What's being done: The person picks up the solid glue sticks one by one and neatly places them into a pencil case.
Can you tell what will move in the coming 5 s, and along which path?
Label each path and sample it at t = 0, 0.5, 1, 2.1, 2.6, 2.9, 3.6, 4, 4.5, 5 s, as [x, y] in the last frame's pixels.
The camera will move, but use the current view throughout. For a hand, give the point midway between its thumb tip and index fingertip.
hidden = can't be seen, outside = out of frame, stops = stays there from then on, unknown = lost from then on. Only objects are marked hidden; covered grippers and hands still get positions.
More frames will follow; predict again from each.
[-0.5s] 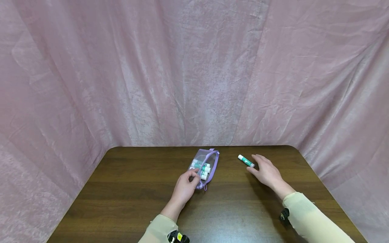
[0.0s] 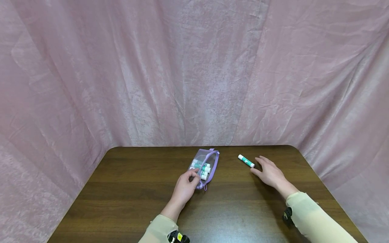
green and white glue stick: [246, 161] [246, 161] [246, 161] [247, 161] [247, 160] [248, 159] [245, 159] [242, 158] [239, 159] [235, 160]
right hand: [251, 163] [251, 165] [251, 165] [250, 165] [252, 166] [253, 165] [250, 164] [247, 164] [244, 164] [240, 165]

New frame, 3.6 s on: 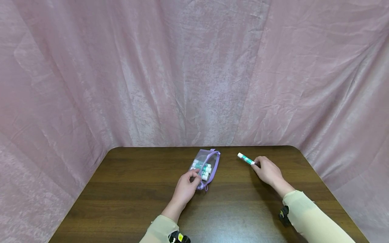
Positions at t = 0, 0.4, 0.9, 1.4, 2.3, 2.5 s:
green and white glue stick: [246, 159] [243, 159] [240, 159] [236, 160] [226, 162] [224, 162]
right hand: [251, 165] [248, 164] [245, 165] [241, 166] [232, 167] [230, 167]

